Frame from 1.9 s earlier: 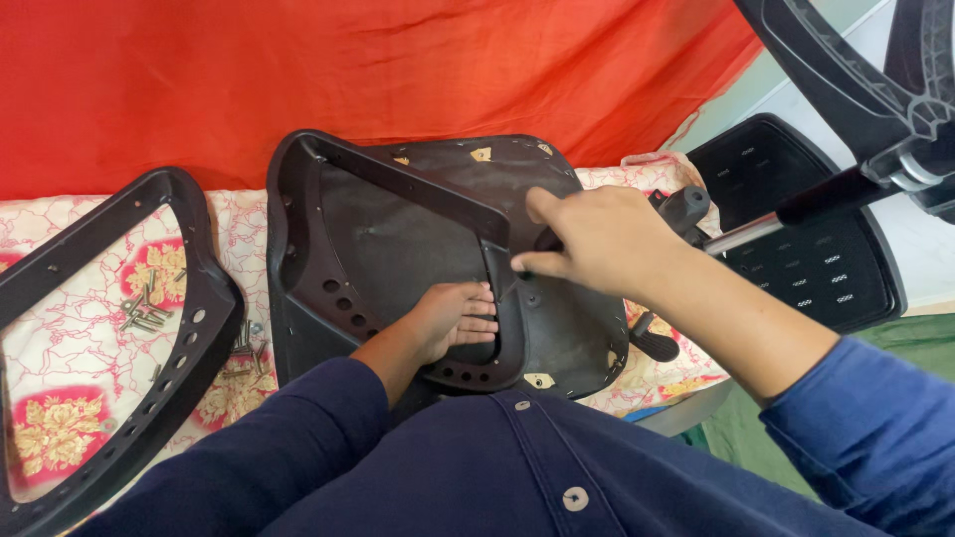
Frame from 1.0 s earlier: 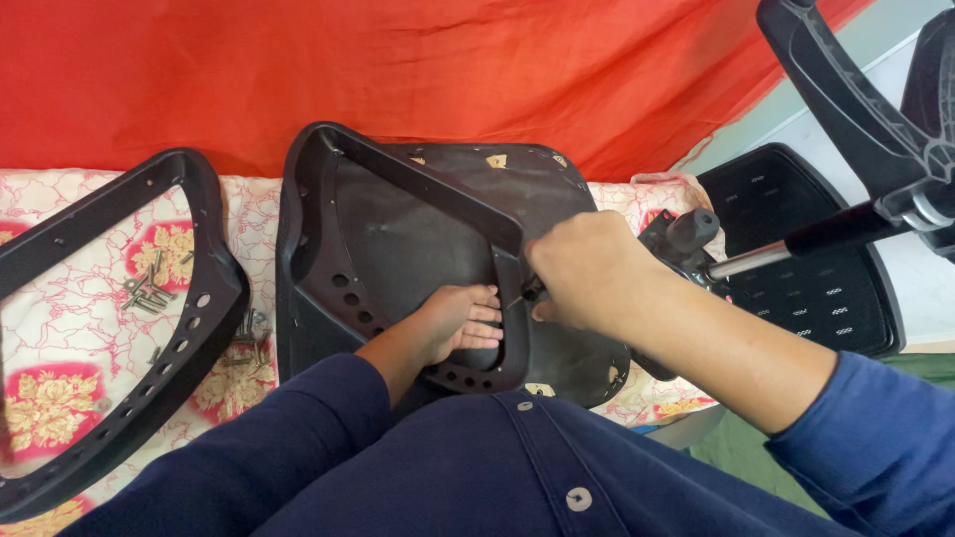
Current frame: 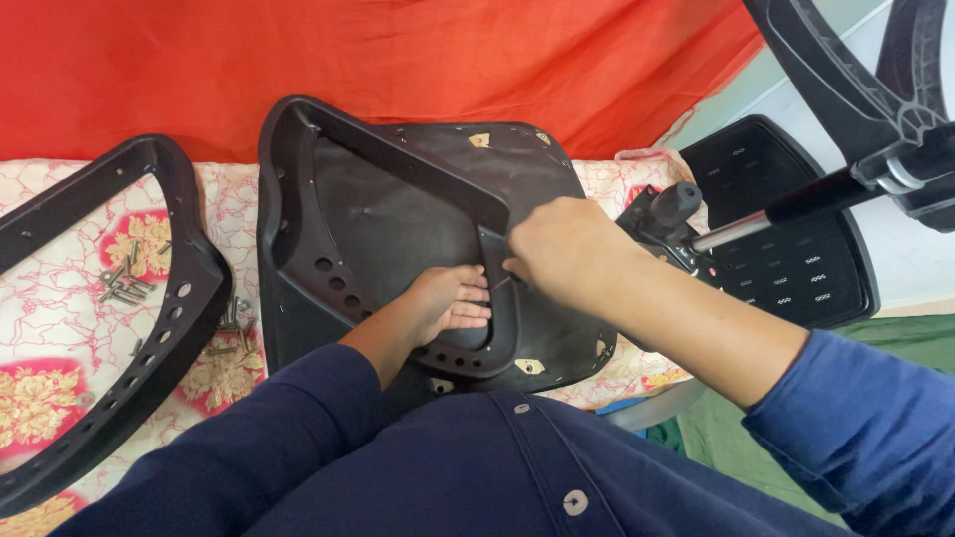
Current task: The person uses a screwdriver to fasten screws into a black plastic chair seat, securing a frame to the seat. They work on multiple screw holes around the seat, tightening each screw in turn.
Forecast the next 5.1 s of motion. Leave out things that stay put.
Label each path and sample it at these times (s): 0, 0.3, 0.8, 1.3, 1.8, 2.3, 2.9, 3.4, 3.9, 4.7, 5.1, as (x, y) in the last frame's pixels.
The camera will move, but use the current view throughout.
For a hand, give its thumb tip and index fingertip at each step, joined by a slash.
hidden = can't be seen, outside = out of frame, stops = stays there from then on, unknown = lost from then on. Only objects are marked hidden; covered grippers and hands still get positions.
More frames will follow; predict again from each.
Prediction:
black-handled screwdriver: (516, 272) (516, 271) (523, 275) (530, 265) (515, 276) (519, 269) (518, 269) (515, 272) (531, 283) (547, 273) (546, 273)
black plastic armrest frame: (376, 239) (379, 240) (376, 239) (375, 243) (369, 237) (366, 243) (364, 241) (367, 233) (364, 239) (363, 253) (362, 254)
left hand: (476, 267)/(482, 285) (478, 267)/(483, 285) (480, 267)/(486, 286) (481, 267)/(487, 285) (478, 268)/(487, 288) (477, 267)/(484, 287) (473, 263)/(483, 288) (467, 267)/(485, 289) (473, 266)/(478, 283) (455, 283)/(462, 285) (512, 289)/(456, 293)
right hand: (514, 269)/(543, 259) (520, 261)/(550, 246) (533, 281)/(544, 265) (555, 264)/(531, 246) (514, 280)/(538, 264) (538, 268)/(534, 256) (549, 274)/(538, 259) (523, 275)/(537, 259) (539, 295)/(552, 279) (561, 294)/(559, 288) (547, 292)/(552, 303)

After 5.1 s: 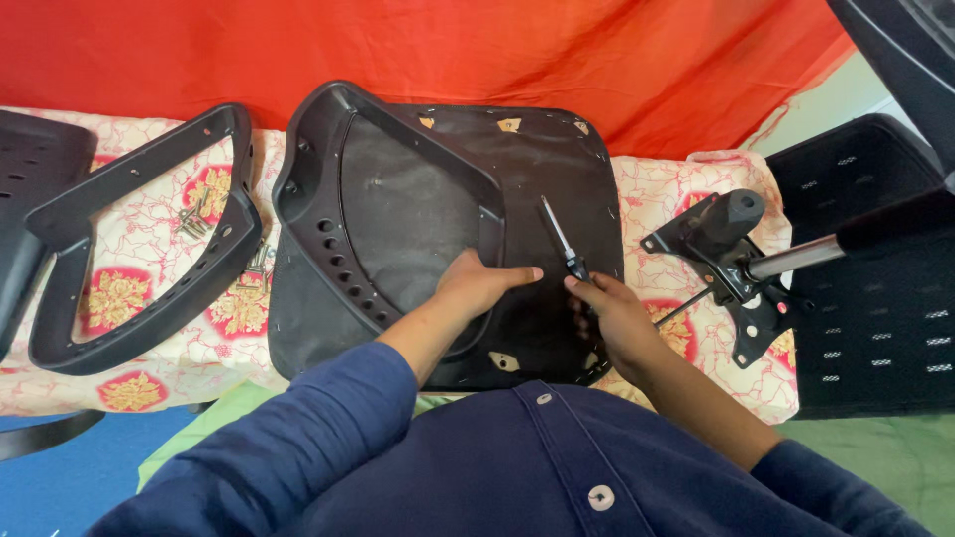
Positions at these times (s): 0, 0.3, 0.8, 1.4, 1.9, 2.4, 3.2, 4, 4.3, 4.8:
black-handled screwdriver: (573, 261) (564, 281) (566, 273) (570, 268) (580, 265) (573, 271) (531, 271) hidden hidden hidden
black plastic armrest frame: (382, 216) (388, 227) (331, 205) (94, 198) (31, 216) stops
small metal screw: hidden hidden hidden hidden hidden hidden hidden hidden (266, 281) (303, 243)
left hand: (535, 274)/(481, 271) (507, 290)/(479, 274) (455, 277)/(420, 270) (265, 239)/(225, 242) (198, 261)/(163, 265) (230, 190)/(207, 175) (340, 264)/(298, 223) (266, 271)/(272, 269) (268, 293)/(271, 276) (314, 246)/(319, 232)
right hand: (571, 281)/(575, 293) (561, 300)/(568, 312) (566, 293)/(571, 308) (566, 291)/(572, 302) (572, 287)/(577, 297) (567, 297)/(573, 302) (526, 314)/(555, 305) (591, 240)/(606, 229) (599, 240)/(614, 233) (605, 241)/(618, 237)

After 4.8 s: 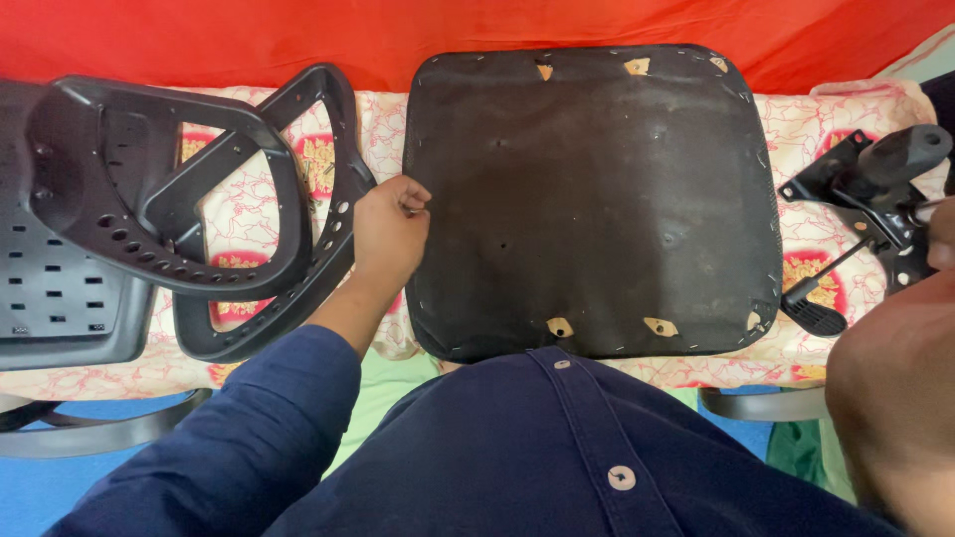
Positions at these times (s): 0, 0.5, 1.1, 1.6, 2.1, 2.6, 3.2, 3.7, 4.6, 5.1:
black-handled screwdriver: hidden (898, 169) (613, 221) (598, 212) (594, 204) (602, 203) (598, 210) (570, 247) (589, 296) (585, 292)
small metal screw: (409, 210) (475, 230) (465, 229) (448, 231) (445, 270) (514, 305) (516, 303) (508, 301) (540, 303) (542, 298)
left hand: (419, 213)/(423, 198) (473, 229)/(474, 212) (453, 233)/(459, 217) (446, 240)/(446, 227) (440, 267)/(447, 268) (508, 303)/(515, 303) (511, 293)/(516, 296) (508, 309)/(508, 304) (538, 306)/(541, 303) (539, 302)/(546, 298)
right hand: (843, 201)/(857, 196) (849, 183)/(868, 181) (615, 256)/(630, 255) (602, 245)/(614, 244) (601, 239)/(614, 238) (604, 237)/(617, 236) (604, 244)/(616, 242) (596, 261)/(604, 246) (595, 314)/(617, 288) (585, 309)/(613, 284)

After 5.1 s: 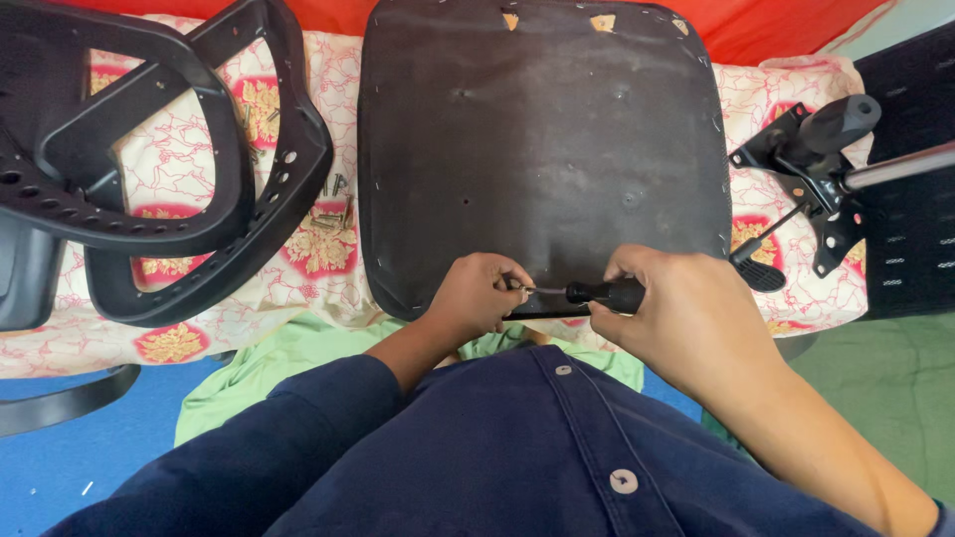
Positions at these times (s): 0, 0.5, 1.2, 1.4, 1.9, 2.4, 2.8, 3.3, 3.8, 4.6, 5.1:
black-handled screwdriver: (585, 292) (576, 283) (569, 258) (571, 263) (579, 235) (571, 252) (569, 243) (571, 246) (565, 258) (573, 249) (564, 247)
small metal screw: (525, 289) (522, 286) (526, 280) (534, 279) (532, 275) (534, 273) (532, 271) (531, 271) stops
left hand: (522, 294)/(529, 289) (521, 292)/(526, 286) (489, 255)/(487, 241) (483, 243)/(465, 185) (491, 254)/(467, 181) stops
right hand: (585, 312)/(615, 283) (578, 299)/(592, 248) (608, 227)/(576, 224) (586, 231)/(590, 238) (632, 183)/(589, 202) (591, 197)/(580, 209) (601, 206)/(574, 215) (613, 211)/(564, 213) (583, 216)/(601, 223) (576, 270)/(589, 227) (553, 228)/(579, 197)

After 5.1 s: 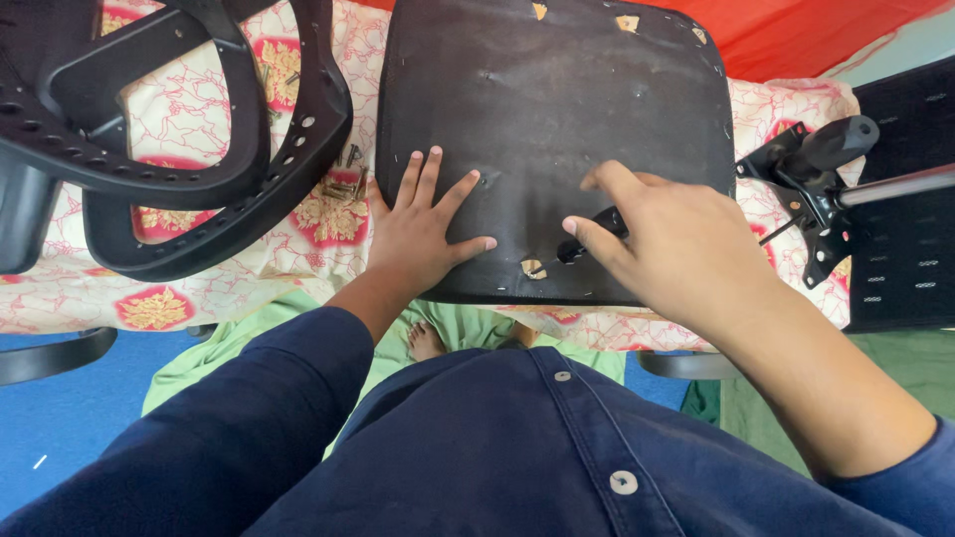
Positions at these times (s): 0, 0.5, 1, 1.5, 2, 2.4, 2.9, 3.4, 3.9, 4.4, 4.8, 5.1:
right hand: (571, 224)/(599, 195) (588, 227)/(620, 235) (590, 230)/(620, 236) (595, 223)/(628, 230) (596, 220)/(627, 227) (593, 265)/(615, 211) (594, 244)/(631, 229) (589, 252)/(612, 206) (624, 215)/(579, 207) (607, 202)/(624, 210) (619, 191)/(590, 202) (583, 214)/(606, 223)

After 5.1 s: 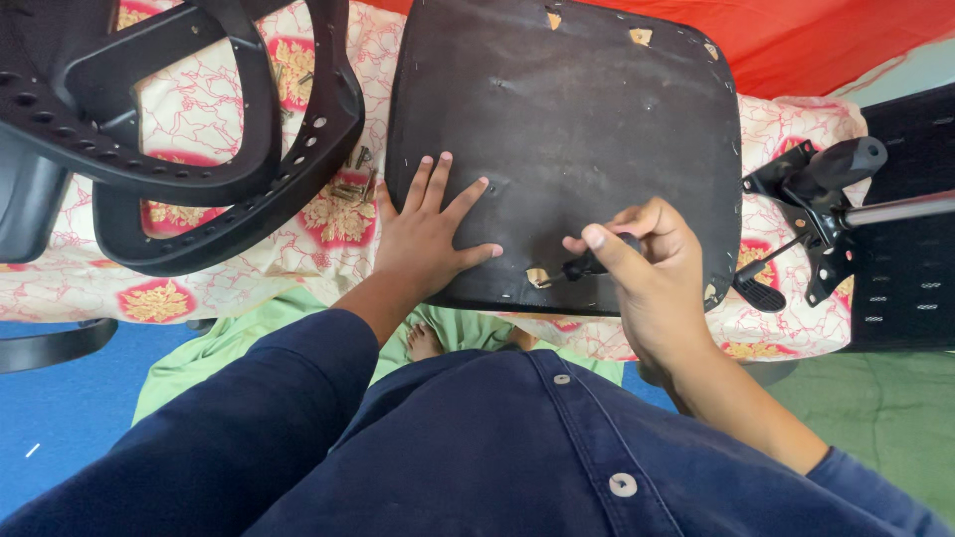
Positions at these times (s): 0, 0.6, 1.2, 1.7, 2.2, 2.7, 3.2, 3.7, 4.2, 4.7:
right hand: (595, 227)/(617, 236) (666, 220)/(623, 229) (617, 220)/(603, 243) (634, 216)/(607, 218) (617, 223)/(621, 221) (652, 233)/(625, 226) (654, 221)/(621, 264) (631, 235)/(600, 230) (635, 223)/(599, 234) (578, 240)/(609, 243)

